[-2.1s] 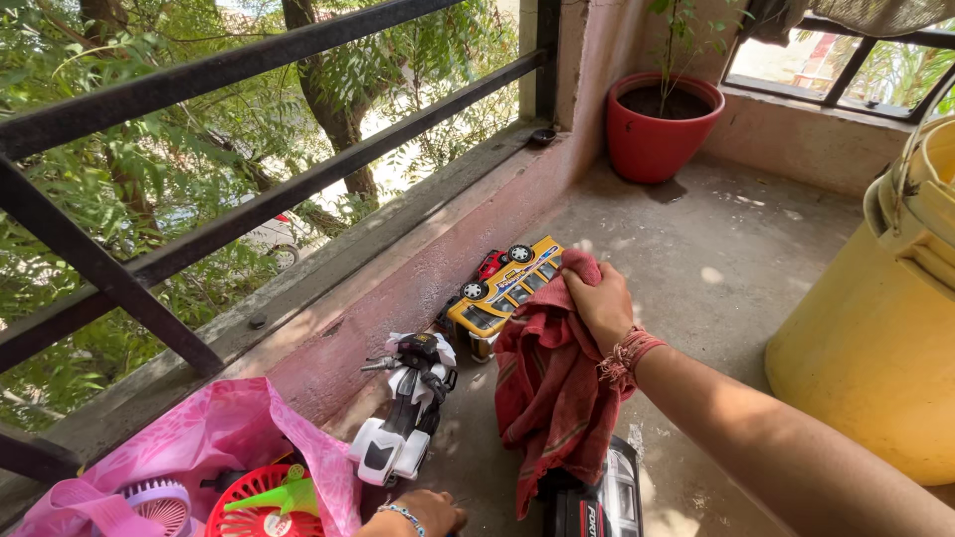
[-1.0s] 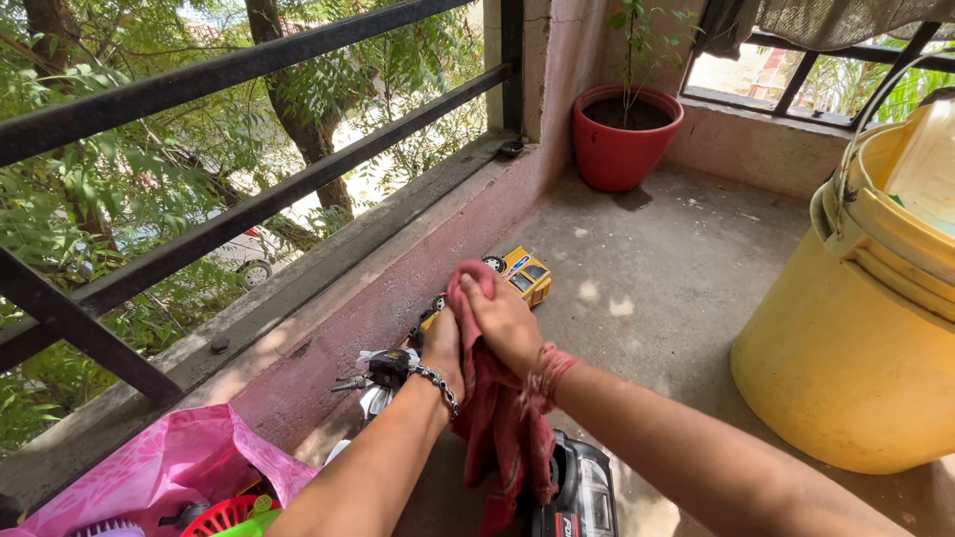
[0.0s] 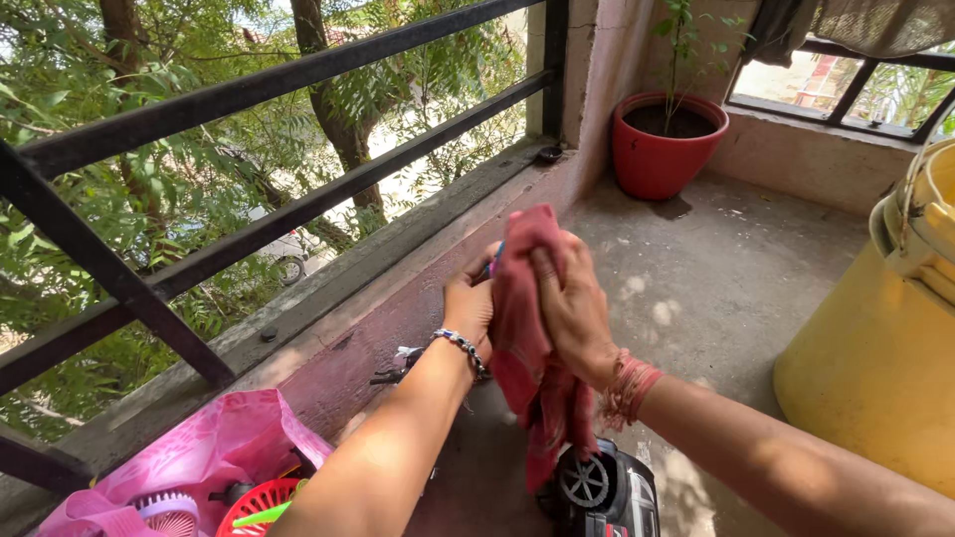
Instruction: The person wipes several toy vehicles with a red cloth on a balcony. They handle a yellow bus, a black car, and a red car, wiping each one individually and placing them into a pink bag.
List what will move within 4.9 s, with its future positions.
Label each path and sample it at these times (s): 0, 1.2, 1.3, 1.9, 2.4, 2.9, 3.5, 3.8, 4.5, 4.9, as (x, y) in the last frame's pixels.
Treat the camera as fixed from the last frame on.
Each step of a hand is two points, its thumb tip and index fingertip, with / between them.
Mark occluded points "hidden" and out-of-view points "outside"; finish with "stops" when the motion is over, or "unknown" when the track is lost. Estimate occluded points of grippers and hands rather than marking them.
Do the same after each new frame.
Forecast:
red cloth: (534, 340) (490, 417) (490, 421) (584, 362) (681, 359) (665, 394) (657, 426) (674, 399) (736, 300) (709, 297)
large black toy SUV: (604, 495) (604, 495) (604, 495) (604, 495) (604, 495) (601, 521) (575, 467) (582, 395) (591, 383) (586, 414)
left hand: (511, 266)/(507, 247) (177, 458)/(197, 428) (185, 445)/(196, 418) (381, 373)/(387, 354) (573, 436)/(551, 347) (592, 478)/(607, 450) (544, 390)/(550, 374) (514, 350)/(507, 334) (510, 395)/(511, 386) (512, 445)/(502, 438)
right hand: (544, 262)/(547, 244) (465, 288)/(453, 299) (465, 292)/(453, 309) (615, 232)/(598, 243) (742, 255)/(727, 262) (716, 289)/(711, 305) (624, 334)/(621, 333) (697, 291)/(696, 310) (896, 247)/(855, 237) (840, 222)/(801, 219)

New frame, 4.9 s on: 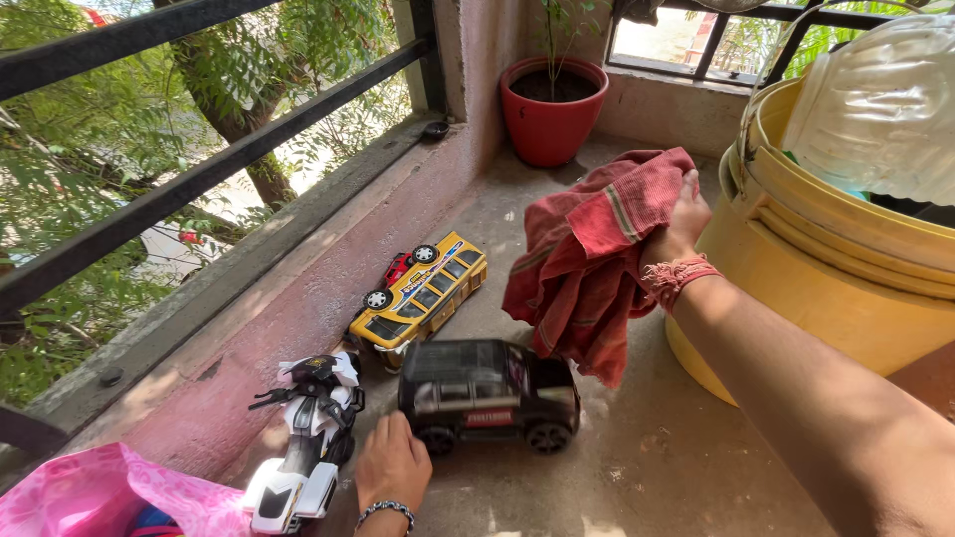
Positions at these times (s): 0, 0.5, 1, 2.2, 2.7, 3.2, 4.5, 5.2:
red cloth: (594, 257) (602, 274) (620, 313) (581, 326) (579, 330) (582, 330) (558, 311) (564, 327)
large black toy SUV: (486, 394) (492, 399) (536, 351) (527, 355) stops
yellow toy bus: (419, 298) (419, 298) (419, 298) (430, 279) (475, 300) stops
red toy car: (395, 268) (395, 268) (395, 268) (395, 268) (395, 268) (395, 268) (420, 284) (405, 327)
left hand: (417, 438)/(407, 434) (481, 388)/(418, 392) (545, 370)/(515, 304) (428, 350)/(383, 301) (460, 336)/(460, 337) (409, 327)/(372, 317) (408, 292)/(403, 293) (404, 350)/(402, 328)
right hand: (698, 168)/(667, 168) (686, 170)/(656, 182) (664, 215)/(650, 220) (573, 244)/(579, 244) (573, 245)/(579, 250) (568, 243)/(575, 247) (523, 269)/(551, 249) (522, 276)/(548, 248)

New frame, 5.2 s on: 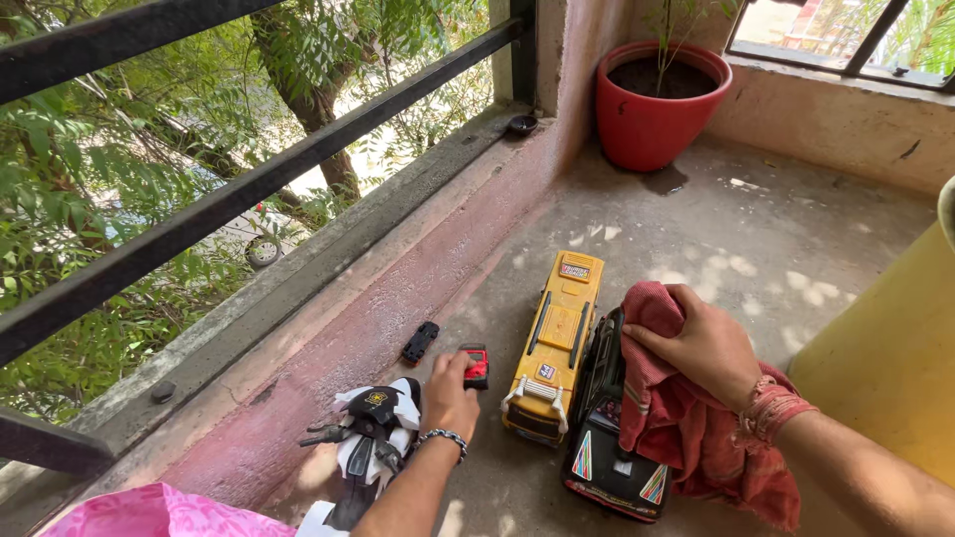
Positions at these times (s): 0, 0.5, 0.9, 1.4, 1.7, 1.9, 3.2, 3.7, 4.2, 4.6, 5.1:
red cloth: (679, 406) (678, 413) (677, 410) (676, 398) (665, 376) (667, 377) (675, 396) (617, 372) (579, 307) (479, 322) (481, 315)
red toy car: (473, 367) (481, 385) (480, 390) (479, 374) (479, 374) (479, 374) (479, 374) hidden hidden hidden hidden
small orange toy car with black underside: (421, 342) (421, 342) (421, 342) (421, 342) (421, 337) (424, 342) (455, 317) hidden hidden hidden hidden
left hand: (469, 391)/(469, 365) (481, 422)/(458, 395) (483, 417)/(446, 399) (446, 375)/(433, 351) (441, 358)/(419, 330) (441, 363)/(421, 341) (470, 305)/(453, 304) (546, 213)/(588, 204) (454, 224)/(496, 196) (450, 230)/(490, 222) (468, 241)/(501, 231)
right hand: (629, 332)/(661, 297) (628, 337)/(659, 301) (625, 336)/(660, 300) (624, 327)/(654, 292) (622, 323)/(650, 284) (622, 323)/(650, 280) (629, 323)/(662, 286) (598, 244)/(626, 185) (451, 317)/(462, 225) (470, 237)/(494, 201) (505, 235)/(517, 217)

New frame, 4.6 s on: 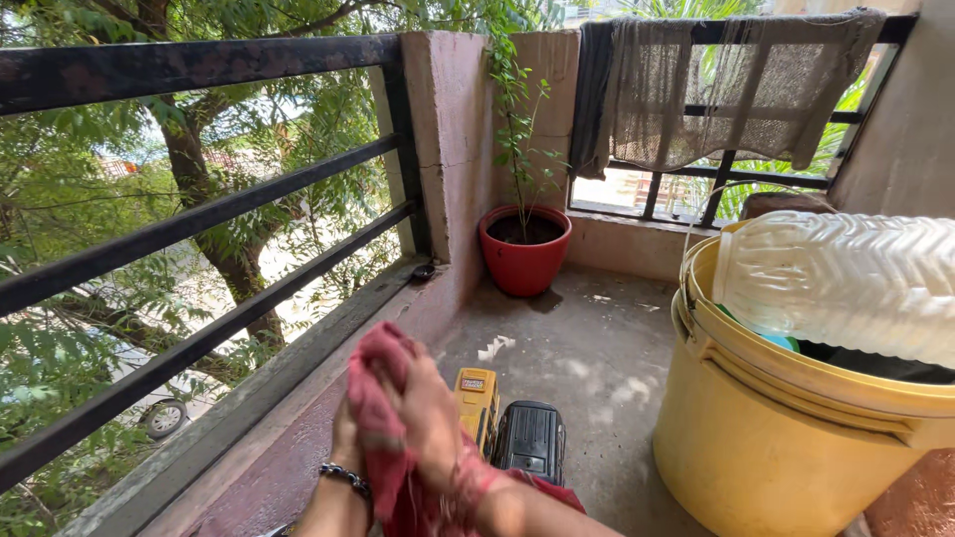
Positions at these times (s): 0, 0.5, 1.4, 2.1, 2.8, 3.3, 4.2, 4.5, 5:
red cloth: (388, 425) (393, 424) (433, 458) (414, 460) (414, 472) (393, 502) (430, 513) (405, 531) (413, 534)
small orange toy car with black underside: hidden hidden (404, 367) (397, 368) (408, 366) (387, 389) outside outside outside
left hand: (366, 363)/(396, 353) (380, 369)/(405, 359) (403, 374)/(411, 374) (409, 372)/(450, 374) (396, 391)/(422, 382) (373, 404)/(399, 389) outside outside outside
right hand: (377, 368)/(392, 342) (405, 361)/(414, 347) (417, 379)/(411, 355) (411, 408)/(416, 370) (414, 410)/(416, 376) (384, 444)/(385, 401) (414, 392)/(405, 401) (392, 406)/(383, 425) (391, 412)/(383, 427)

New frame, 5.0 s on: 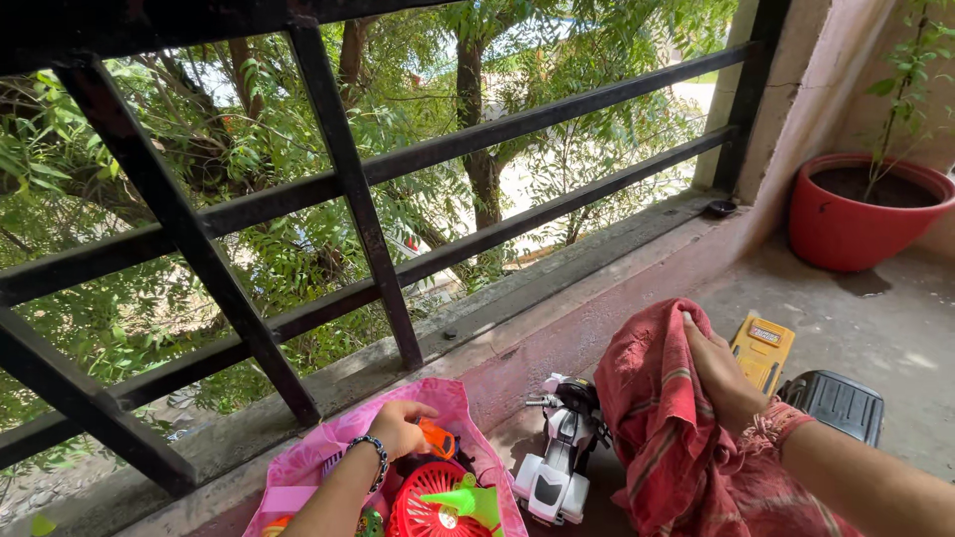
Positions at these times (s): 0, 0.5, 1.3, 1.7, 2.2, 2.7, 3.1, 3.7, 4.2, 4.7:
red cloth: (675, 425) (681, 429) (803, 439) outside (950, 434) (816, 388) (812, 386) (860, 355) (822, 304) (804, 342)
yellow toy bus: (760, 352) (760, 352) (760, 352) (760, 352) (752, 360) (772, 303) (738, 360) (790, 265) (849, 160) (795, 232)
left hand: (424, 447)/(435, 417) (440, 395)/(447, 385) (602, 382)/(569, 351) (668, 385)/(634, 351) (743, 443)/(684, 379) (719, 420)/(700, 414) (742, 436)/(695, 385) (744, 329)/(733, 329) (768, 270)/(742, 246) (699, 292)/(688, 287)
right hand: (687, 315)/(666, 328) (698, 311)/(679, 322) (847, 332)/(814, 340) outside outside (722, 386)/(718, 364) (748, 326)/(747, 318) (861, 312)/(849, 289) (852, 208)/(860, 161) (816, 231)/(819, 198)

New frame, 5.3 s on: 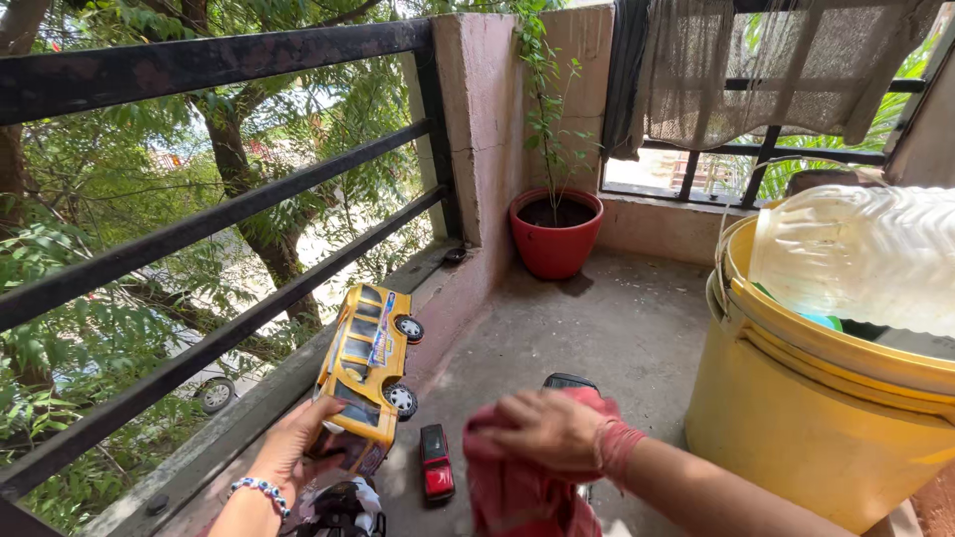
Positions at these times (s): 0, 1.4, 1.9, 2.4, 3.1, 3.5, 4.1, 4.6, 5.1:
red cloth: (530, 470) (515, 433) (503, 370) (452, 402) (450, 298) (440, 379) (429, 365) (465, 419) (446, 447)
yellow toy bus: (366, 373) (399, 411) (416, 269) (300, 317) (333, 364) (329, 368) (317, 310) (266, 372) (248, 354)
left hand: (341, 405)/(340, 404) (329, 437)/(354, 419) (245, 347)/(319, 337) (361, 318)/(371, 313) (405, 340)/(377, 298) (372, 361)/(368, 345) (362, 346)/(352, 341) (280, 346)/(265, 356) (267, 334)/(264, 337)
right hand: (519, 448)/(479, 433) (512, 326)/(486, 342) (541, 259)/(508, 261) (466, 304)/(454, 306) (358, 320)/(369, 254) (402, 362)/(400, 332) (383, 371)/(386, 317) (440, 359)/(433, 320) (451, 436)/(409, 419)

